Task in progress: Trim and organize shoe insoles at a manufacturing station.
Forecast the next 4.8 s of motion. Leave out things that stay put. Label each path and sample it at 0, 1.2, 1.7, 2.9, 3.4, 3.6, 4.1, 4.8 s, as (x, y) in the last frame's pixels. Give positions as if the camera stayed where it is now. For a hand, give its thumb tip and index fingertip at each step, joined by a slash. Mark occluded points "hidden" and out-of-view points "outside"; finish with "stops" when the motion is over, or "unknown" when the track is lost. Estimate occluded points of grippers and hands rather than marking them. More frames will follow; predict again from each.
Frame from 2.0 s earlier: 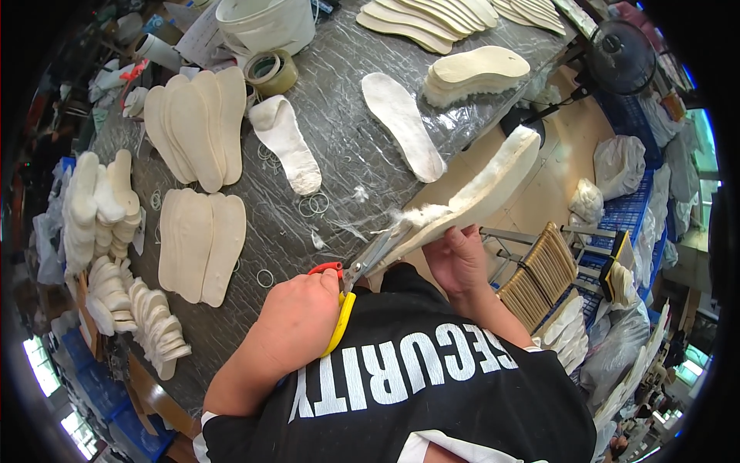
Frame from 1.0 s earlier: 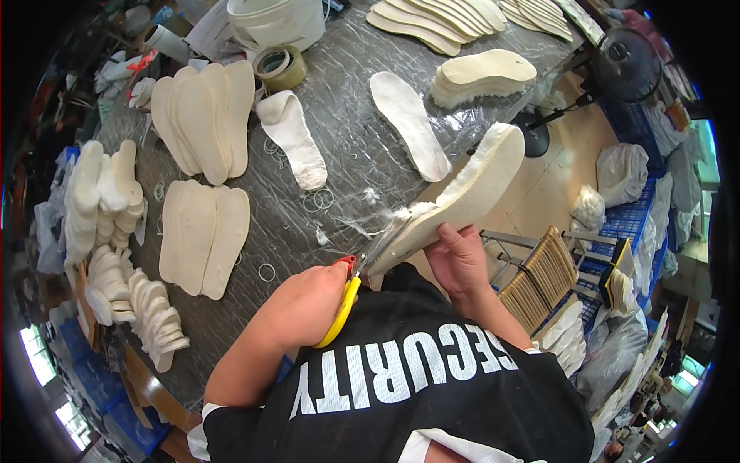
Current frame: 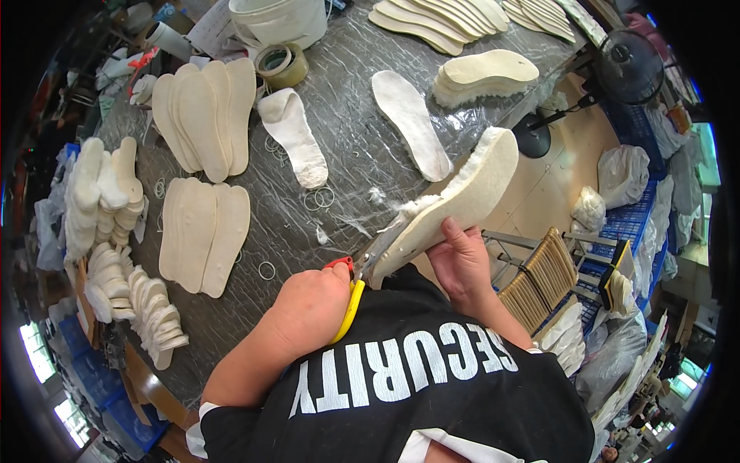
beige felt insole: (453, 212) (451, 212) (447, 209) (444, 209) (438, 209) (434, 213) (440, 213) (444, 215)
fluffy white fleece piece: (444, 193) (441, 194) (436, 193) (432, 193) (429, 195) (421, 200) (428, 200) (433, 203)
left hand: (340, 292)/(335, 283) (354, 291)/(341, 284) (353, 287)/(343, 274) (352, 291)/(340, 278) (343, 297)/(334, 273) (348, 294)/(340, 276) (354, 293)/(348, 282) (357, 295)/(350, 283)
right hand: (447, 222)/(448, 193) (442, 225)/(442, 197) (436, 227)/(436, 200) (434, 227)/(431, 197) (434, 229)/(431, 201) (426, 234)/(423, 204) (435, 231)/(429, 200) (440, 234)/(432, 204)

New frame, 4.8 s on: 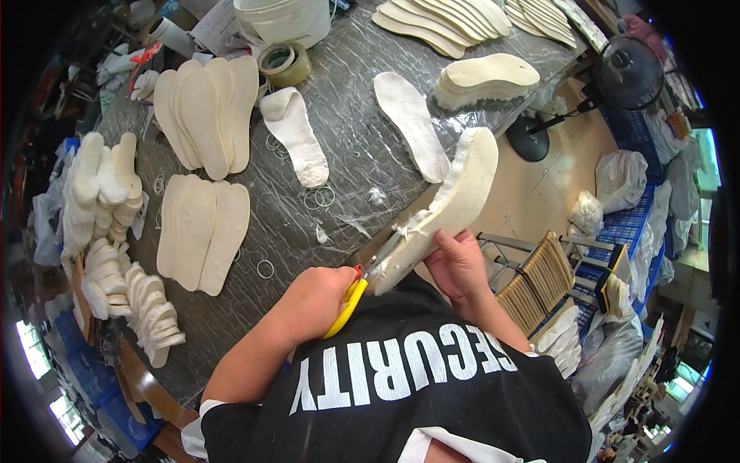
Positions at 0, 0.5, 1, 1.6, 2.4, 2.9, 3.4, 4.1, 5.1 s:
red and yellow scissors: (368, 267) (369, 262) (372, 266) (413, 273) (493, 237) (496, 255) (499, 259) (492, 273) (482, 273)
beige felt insole: (444, 216) (443, 218) (445, 218) (480, 262) (523, 265) (515, 270) (507, 295) (503, 322) (507, 306)
fluffy white fleece piece: (434, 204) (431, 206) (434, 208) (471, 251) (513, 260) (507, 266) (497, 295) (494, 317) (501, 299)
left hand: (357, 295)/(350, 283) (358, 293)/(354, 267) (360, 293)/(353, 282) (396, 300)/(393, 292) (490, 270)/(479, 257) (493, 293)/(480, 275) (496, 304)/(483, 281) (491, 323)/(484, 301) (488, 324)/(480, 291)
right hand: (440, 235)/(432, 205) (438, 236)/(432, 208) (438, 237)/(436, 209) (467, 276)/(470, 252) (511, 280)/(508, 259) (510, 285)/(513, 263) (501, 313)/(508, 295) (501, 315)/(503, 312) (509, 317)/(513, 304)

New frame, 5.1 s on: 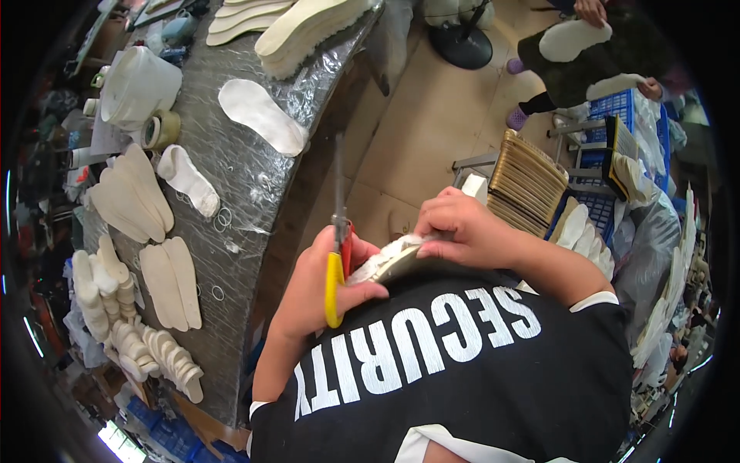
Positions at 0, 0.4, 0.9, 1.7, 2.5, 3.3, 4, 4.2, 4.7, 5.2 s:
red and yellow scissors: (340, 231) (277, 235) (221, 245) (219, 252) stops
beige felt insole: (410, 255) (385, 229) (349, 210) hidden (222, 238) (224, 283) (250, 234) (243, 230) (229, 220) (218, 212)
fluffy white fleece piece: (395, 249) (395, 194) (349, 173) (278, 172) (239, 273) (243, 264) (254, 261) (232, 250) (246, 258) (254, 235)
left hand: (383, 286)/(356, 251) (300, 235)/(286, 233) (229, 260)/(216, 260) (207, 150)/(227, 147) (224, 273)/(219, 269) (213, 239)/(221, 232) (227, 270)/(219, 253) (208, 261)/(193, 239) (223, 250)/(214, 252) (235, 238)/(225, 240)
right hand: (424, 265)/(424, 247) (415, 222)/(411, 216) (375, 196)/(379, 196) (275, 176)/(271, 153) (223, 226)/(218, 240) (238, 214)/(240, 226) (260, 197)/(258, 211) (240, 203)/(245, 216) (231, 213)/(238, 220) (220, 193)/(243, 187)

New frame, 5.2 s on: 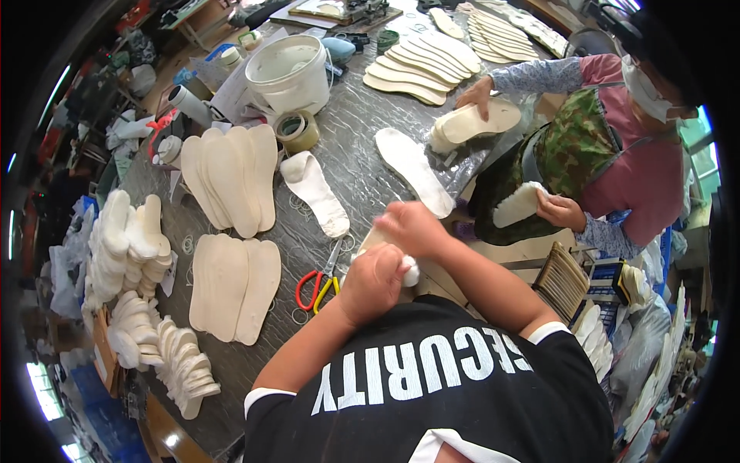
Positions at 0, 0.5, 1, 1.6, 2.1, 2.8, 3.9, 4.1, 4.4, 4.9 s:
beige felt insole: (372, 240) (383, 204) (386, 207) (386, 207) (386, 207) (386, 207) hidden hidden hidden hidden
fluffy white fleece piece: (408, 272) (278, 376) (315, 441) (350, 430) (411, 396) (503, 297) (596, 281) (581, 298) (572, 291) (572, 291)
left hand: (404, 267)/(398, 266) outside/(216, 462) (284, 455)/(285, 438) (340, 431)/(332, 428) (364, 386)/(362, 383) (493, 266)/(500, 276) (437, 329)/(431, 324) (452, 351)/(449, 349) (441, 355)/(443, 355) (346, 326)/(347, 330)
right hand: (375, 223)/(388, 228) (404, 149)/(416, 157) (375, 297)/(339, 269) (338, 344)/(338, 343) (385, 375)/(362, 375) (493, 310)/(476, 288) (558, 289)/(554, 286) (549, 316)/(548, 325) (557, 322)/(554, 332) (545, 261)/(553, 263)

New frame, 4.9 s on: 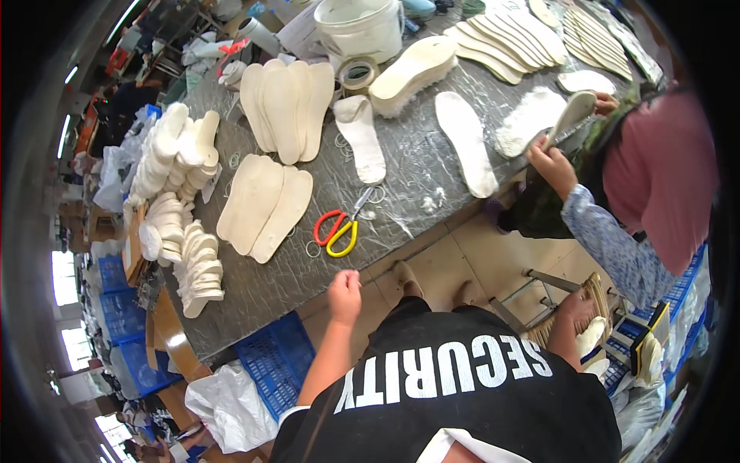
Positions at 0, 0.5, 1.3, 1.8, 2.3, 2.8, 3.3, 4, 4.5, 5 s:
red and yellow scissors: (353, 214) (353, 214) (354, 222) (284, 279) (273, 270) stops
white fleece liner with curled toe: (361, 139) (362, 141) (400, 202) (395, 197) (377, 195) (382, 201) (378, 188) (361, 179) stops
beige felt insole marked 6: (254, 205) (254, 205) (254, 205) (254, 205) (254, 205) (254, 205) (254, 205) (254, 205) (267, 204) (206, 210)
left hand: (357, 273)/(357, 278) (365, 180)/(368, 174) (337, 254)/(332, 239) (273, 302)/(271, 292) (344, 260)/(346, 252) (331, 267)/(330, 262) (323, 259)/(326, 253) (278, 222)/(270, 219) (266, 225)/(256, 226) (221, 230)/(219, 222)
right hand: (580, 288)/(586, 294) (419, 191)/(424, 181) (443, 172)/(445, 156) (442, 175)/(440, 173) (471, 173)/(466, 174) (450, 165)/(450, 158) (476, 178)/(491, 156) (479, 174)/(480, 156) (337, 242)/(327, 228) (285, 243)/(280, 219)

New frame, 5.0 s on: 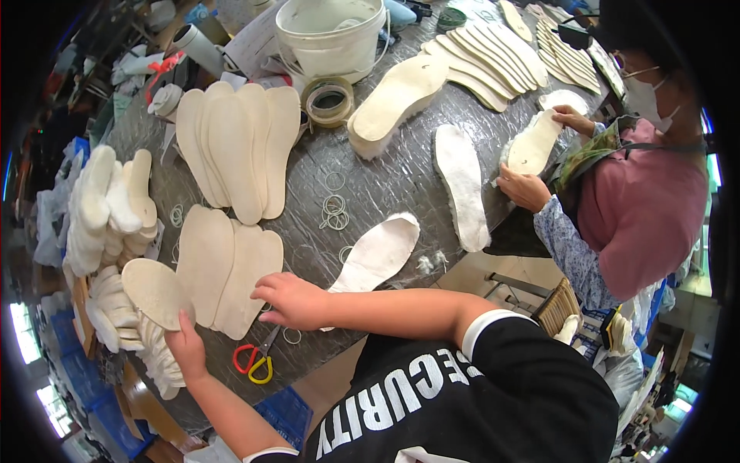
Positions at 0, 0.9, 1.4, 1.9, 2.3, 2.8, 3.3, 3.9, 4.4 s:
white fleece liner with curled toe: (373, 257) (373, 257) (373, 257) (367, 260) (365, 260) (403, 226) (403, 224) (403, 218) (403, 217)
beige felt insole marked 6: (162, 299) (289, 311) (297, 320) (298, 280) (312, 269) (371, 259) (372, 260) (377, 253) (378, 252)
left hand: (185, 316)/(178, 304) (295, 356)/(271, 310) (313, 366)/(287, 333) (301, 325)/(276, 306) (310, 316)/(283, 295) (356, 311)/(342, 282) (354, 312)/(343, 284) (358, 303)/(348, 276) (358, 301)/(348, 274)
right hand: (267, 323)/(253, 294) (379, 136)/(371, 113) (395, 138)/(392, 131) (415, 225)/(405, 218) (408, 230)/(404, 225) stops

